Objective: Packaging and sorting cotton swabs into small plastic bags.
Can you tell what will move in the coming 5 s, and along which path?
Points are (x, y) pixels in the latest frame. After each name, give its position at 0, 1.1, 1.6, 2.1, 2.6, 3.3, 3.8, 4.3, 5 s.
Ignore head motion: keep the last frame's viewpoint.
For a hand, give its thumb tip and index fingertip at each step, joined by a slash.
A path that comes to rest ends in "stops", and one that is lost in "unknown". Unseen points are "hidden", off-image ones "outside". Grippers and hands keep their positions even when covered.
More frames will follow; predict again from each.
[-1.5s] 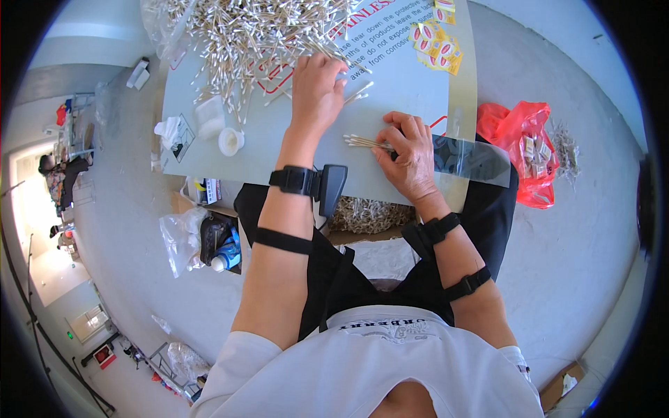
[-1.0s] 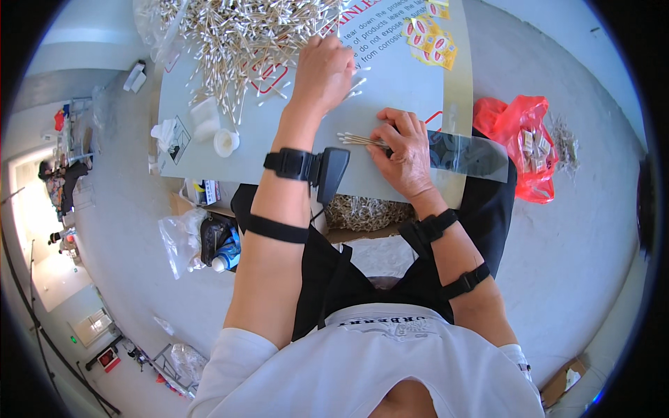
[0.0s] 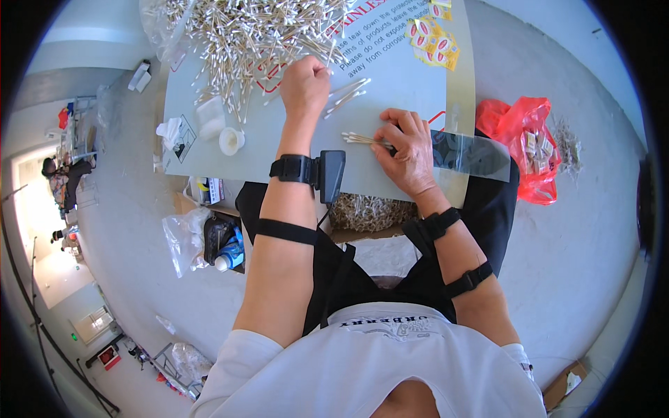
small bunch of cotton swabs: hidden hidden (324, 58) (355, 67) (360, 78) (357, 90) (351, 91) (349, 93) (347, 103)
left hand: (326, 70)/(320, 74) (351, 107)/(346, 94) (313, 66)/(321, 59) (352, 69)/(354, 66) (345, 86)/(350, 76) (330, 75)/(325, 75) (326, 72)/(321, 75) (331, 80)/(324, 86) (336, 101)/(339, 91)
right hand: (381, 148)/(384, 141) (380, 147)/(384, 133) (381, 145)/(388, 116) (383, 145)/(388, 120) (385, 143)/(391, 119) (398, 103)/(400, 94) (373, 98)/(375, 93) (369, 99)/(369, 93) (372, 82)/(373, 78)

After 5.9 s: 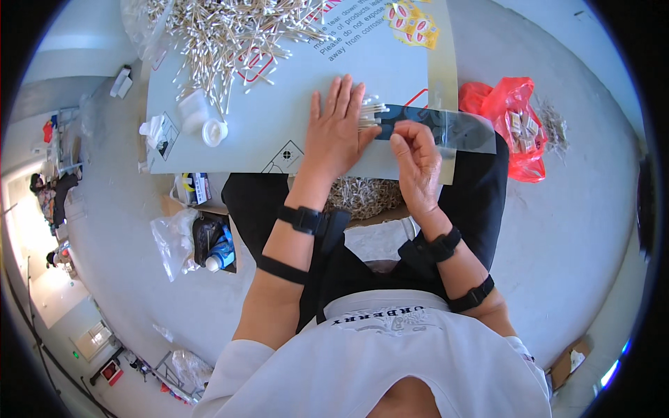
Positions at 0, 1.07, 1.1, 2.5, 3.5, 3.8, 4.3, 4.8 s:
bundle of cotton swabs: (366, 112) (367, 116) (367, 115) (379, 114) (411, 121) (412, 120) (413, 121) (418, 121)
left hand: (377, 127)/(360, 85) (365, 131)/(362, 127) (366, 132)/(363, 129) (355, 96)/(351, 76) (411, 139)/(403, 98) unknown
right hand: (389, 139)/(390, 135) (415, 101)/(410, 93) (414, 101)/(409, 92) (398, 86)/(391, 72) (423, 139)/(422, 108) (422, 135)/(420, 110) (441, 100)/(442, 88) (436, 104)/(434, 87)

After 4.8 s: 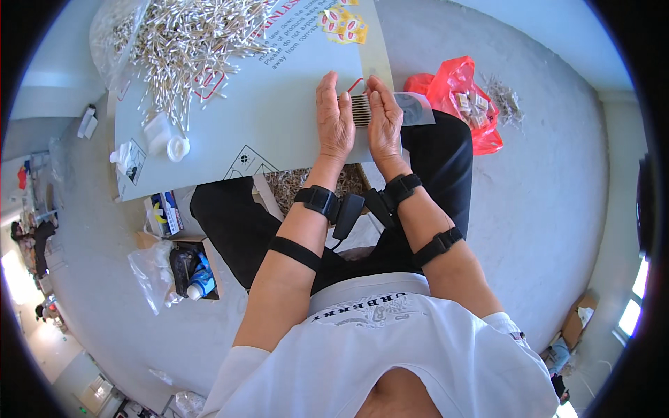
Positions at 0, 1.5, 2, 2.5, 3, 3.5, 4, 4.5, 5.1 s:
bundle of cotton swabs: (360, 110) (358, 111) (361, 106) (369, 111) (378, 108) (376, 110) (375, 109) (384, 110) (382, 109)
small clear plastic bag: (414, 109) (414, 109) (400, 110) (401, 112) (404, 108) (418, 104) stops
left hand: (346, 92)/(334, 72) (369, 131)/(355, 94) (376, 126)/(355, 89) (380, 135)/(364, 98) (386, 124)/(376, 89) (356, 94)/(340, 72) (360, 90)/(338, 69) (387, 108)/(361, 76) (383, 111)/(358, 78)
right hand: (374, 91)/(371, 78) (365, 108)/(366, 108) (384, 110)/(389, 110) (384, 110)/(388, 110) (385, 112)/(389, 113) (395, 110)/(397, 113) (397, 108)/(397, 116) (403, 103)/(396, 114) (400, 96)/(389, 104)

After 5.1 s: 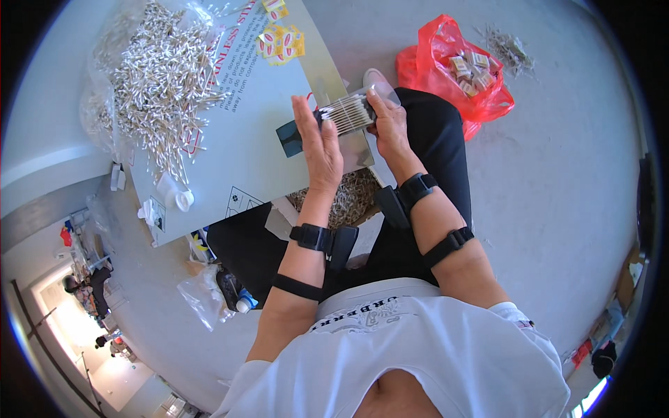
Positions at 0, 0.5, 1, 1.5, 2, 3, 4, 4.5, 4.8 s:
right hand: (367, 90)/(360, 102) (371, 88)/(362, 105) (365, 92)/(358, 99) (365, 91)/(358, 99) (360, 95)/(358, 102) (356, 103)/(356, 102) (363, 91)/(357, 98) (365, 93)/(359, 102) (363, 102)/(360, 109)

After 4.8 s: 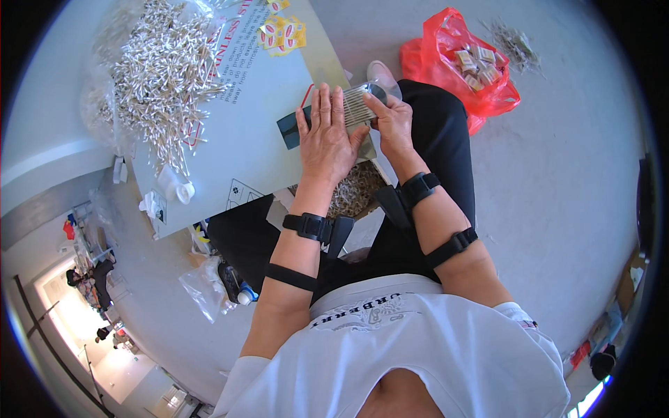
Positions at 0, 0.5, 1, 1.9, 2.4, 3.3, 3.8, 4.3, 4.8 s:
small clear plastic bag: (373, 99) (376, 100) (372, 103) (374, 97) (373, 99) (372, 97) (351, 104) (345, 103) (345, 103)
yellow paper label: hidden hidden (265, 35) (315, 99) (336, 112) (355, 107) (343, 110) stops
small bunch of cotton swabs: hidden hidden hidden hidden hidden hidden hidden (206, 134) (224, 131)
left hand: (365, 127)/(336, 88) (305, 87)/(287, 72) (268, 32)/(249, 34) (301, 99)/(296, 99) (322, 111)/(315, 104) (343, 108)/(324, 101) (237, 147)/(226, 143) (214, 149)/(196, 136) (227, 146)/(217, 131)
right hand: (365, 93)/(363, 100) (392, 85)/(384, 95) (390, 87)/(380, 94) (360, 93)/(360, 97) (360, 94)/(359, 96) (364, 94)/(364, 94) (359, 90)/(366, 75) (217, 141)/(206, 124) (231, 127)/(230, 125)

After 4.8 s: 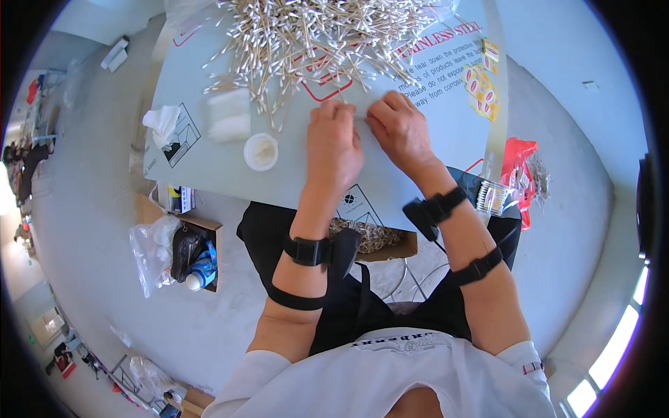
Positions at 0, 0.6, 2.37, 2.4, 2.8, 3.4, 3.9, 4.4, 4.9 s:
small bunch of cotton swabs: (362, 116) (376, 134) (392, 140) (394, 142) (413, 171) stops
few loose cotton swabs: hidden hidden hidden hidden hidden (396, 71) (407, 119) (406, 129) (405, 130)
left hand: (348, 132)/(353, 109) (363, 136)/(363, 133) (377, 154)/(383, 133) (377, 157)/(383, 137) (397, 171)/(403, 165) stops
right hand: (373, 119)/(377, 118) (360, 87)/(367, 69) (404, 172)/(407, 164) (404, 171)/(408, 163) (413, 149)/(418, 140) (408, 85)/(415, 85) (424, 132)/(430, 119) (419, 137)/(421, 125) (410, 92)/(417, 87)

